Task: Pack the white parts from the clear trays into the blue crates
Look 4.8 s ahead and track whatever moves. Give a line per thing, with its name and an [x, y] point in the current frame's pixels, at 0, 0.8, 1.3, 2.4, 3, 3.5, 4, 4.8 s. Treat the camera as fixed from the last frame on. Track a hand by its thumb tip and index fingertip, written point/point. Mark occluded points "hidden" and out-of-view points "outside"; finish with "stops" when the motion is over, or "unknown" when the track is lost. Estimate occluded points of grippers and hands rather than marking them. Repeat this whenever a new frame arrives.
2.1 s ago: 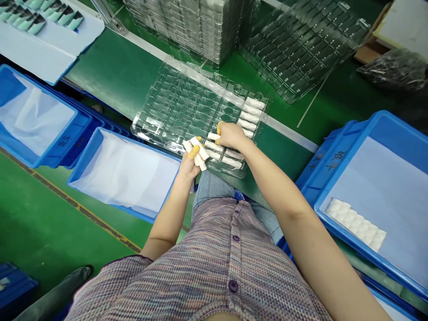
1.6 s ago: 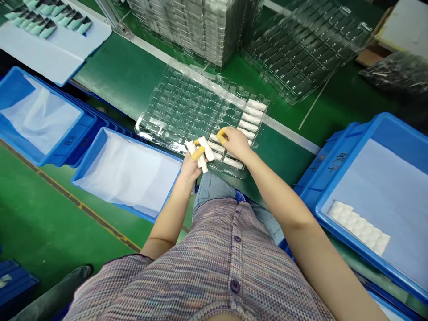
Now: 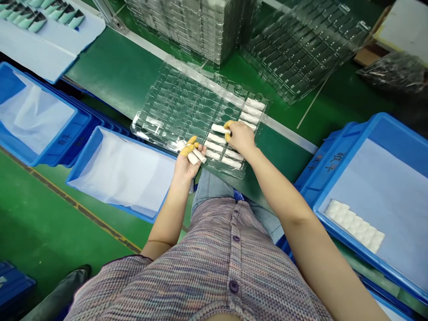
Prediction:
white plastic part: hidden [210, 154] [218, 153] [222, 123] stops
white plastic part: hidden hidden hidden hidden [213, 149] [212, 155] [212, 152] [225, 116]
bunch of white plastic parts: [195, 154] [197, 151] [201, 150] [195, 149] [196, 148] [198, 150] [195, 145] hidden
left hand: [195, 144]/[193, 139] [211, 149]/[207, 137] [214, 149]/[213, 137] [189, 136]/[193, 137] [212, 146]/[211, 140] [215, 147]/[212, 140] [206, 141]/[206, 135] [202, 141]/[197, 133]
right hand: [230, 134]/[226, 130] [210, 165]/[214, 157] [222, 164]/[226, 156] [230, 126]/[226, 124] [216, 158]/[220, 158] [217, 164]/[218, 162] [214, 160]/[210, 158] [224, 126]/[221, 126]

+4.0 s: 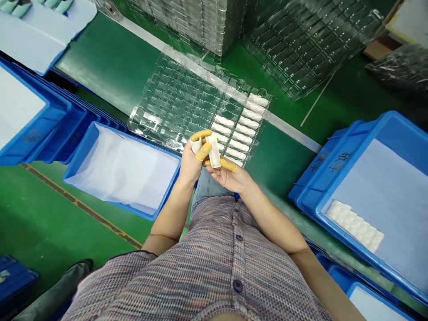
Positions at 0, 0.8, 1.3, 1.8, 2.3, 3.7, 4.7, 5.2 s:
white plastic part: [213, 152] [226, 113] stops
white plastic part: hidden [201, 145] [212, 149] [215, 153] [228, 121] [232, 108] stops
bunch of white plastic parts: [366, 234] [366, 234] [366, 234] [366, 234] [366, 234] [353, 232] [351, 227] [351, 223]
left hand: [207, 141]/[207, 134] [203, 141]/[197, 131] [209, 141]/[210, 128] [212, 148]/[216, 129] [217, 142]/[214, 127] [243, 159]/[237, 140] [239, 159]/[236, 144] [236, 158]/[232, 143]
right hand: [215, 160]/[211, 158] [226, 124]/[222, 123] [220, 162]/[219, 159] [223, 156]/[219, 156] [229, 131]/[234, 128] [368, 248]/[378, 240] [356, 236]/[367, 231] [348, 233]/[360, 225]

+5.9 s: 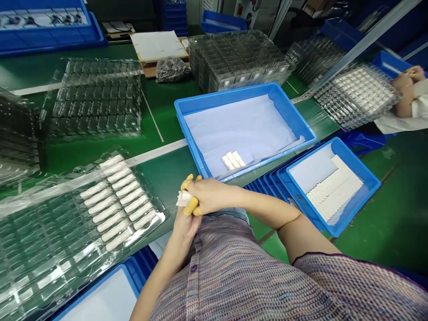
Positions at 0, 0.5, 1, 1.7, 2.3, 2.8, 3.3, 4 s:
bunch of white plastic parts: [185, 199] [168, 208] [160, 212] [160, 211] [160, 208] [96, 260] [75, 276] [92, 261]
small bunch of white plastic parts: [233, 160] [232, 160] [230, 160] [226, 161] [200, 178] [135, 225] [123, 234] [131, 229]
left hand: [193, 197]/[191, 181] [163, 201]/[163, 195] [155, 203]/[155, 198] [155, 203]/[155, 198] [170, 205]/[170, 194] [130, 249]/[99, 241] [116, 252]/[94, 242] [124, 249]/[117, 231]
right hand: [195, 209]/[185, 197] [241, 161]/[240, 155] [237, 166]/[237, 157] [229, 169]/[230, 161] [197, 189]/[201, 183] [132, 230]/[123, 225] [121, 245]/[112, 244] [129, 246]/[125, 242]

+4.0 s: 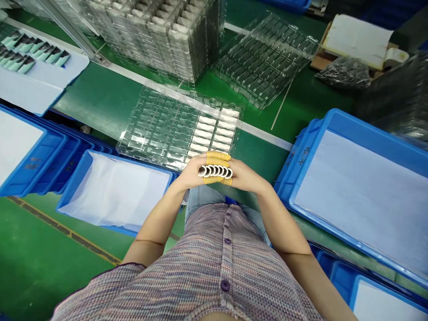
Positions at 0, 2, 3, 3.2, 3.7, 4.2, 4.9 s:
bunch of white plastic parts: [213, 171] [244, 182] [227, 173] [220, 171] [183, 170] [146, 165] [164, 179]
white plastic part: hidden hidden hidden [247, 172] [208, 166] [167, 163] [190, 156]
left hand: [223, 182]/[228, 167] [235, 206]/[257, 172] unknown

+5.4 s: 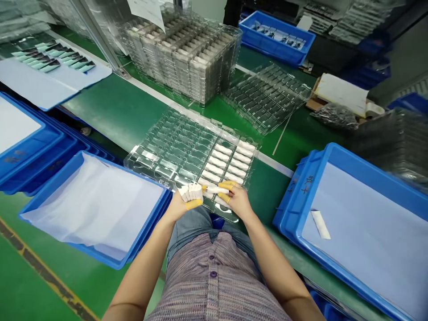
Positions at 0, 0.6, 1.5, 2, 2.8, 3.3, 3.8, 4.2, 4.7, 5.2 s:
bunch of white plastic parts: [191, 193] [185, 199] [185, 184] [184, 183] [175, 179] [174, 183] [165, 189] [169, 183] [164, 182] [153, 183]
white plastic part: [216, 190] [229, 141] [224, 150] stops
white plastic part: hidden hidden [213, 183] [206, 195] [233, 139] [222, 148] stops
white plastic part: hidden hidden hidden hidden hidden [192, 180] [188, 190] [188, 193] [182, 193] [189, 184]
left hand: [204, 200]/[199, 201] [197, 209]/[195, 209] [202, 190]/[197, 181] [203, 190]/[200, 182] [187, 181]/[182, 174] [191, 187]/[187, 182] [188, 191]/[181, 184] [186, 184]/[183, 181] [175, 184]/[179, 178] [163, 181]/[164, 173]
right hand: [218, 194]/[216, 186] [230, 147]/[231, 141] [221, 178]/[224, 181] [203, 192]/[203, 197] [238, 142]/[236, 136] [205, 167]/[198, 154] [195, 190]/[190, 192] [189, 201]/[189, 201] [193, 197]/[192, 197] [190, 194]/[196, 188]

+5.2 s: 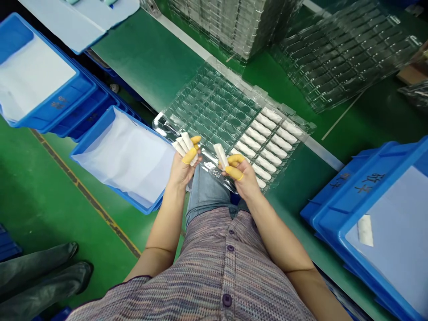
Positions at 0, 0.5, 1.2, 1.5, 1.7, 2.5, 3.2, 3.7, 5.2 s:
bunch of white plastic parts: [186, 148] [174, 149] [188, 155] [196, 153] [198, 154] [189, 152] [183, 154] [190, 157] [192, 159]
white plastic part: [221, 157] [208, 154] hidden hidden hidden hidden hidden hidden [209, 166]
white plastic part: hidden hidden [212, 166] [213, 171] [218, 166] [215, 158] [212, 147] stops
white plastic part: hidden hidden hidden hidden hidden hidden hidden [213, 166] [223, 139]
left hand: [197, 148]/[197, 140] [180, 145]/[177, 144] [202, 160]/[205, 156] [211, 159]/[212, 152] [216, 160]/[213, 151] [195, 149]/[196, 139] [198, 154]/[192, 150] [208, 159]/[204, 146] [196, 154]/[194, 152]
right hand: [223, 167]/[228, 162] [214, 159]/[211, 154] [221, 170]/[221, 164] [218, 177]/[214, 176] [219, 179]/[221, 177] [219, 168]/[223, 162] [217, 150]/[215, 151] [216, 176]/[214, 168] [229, 144]/[227, 138]

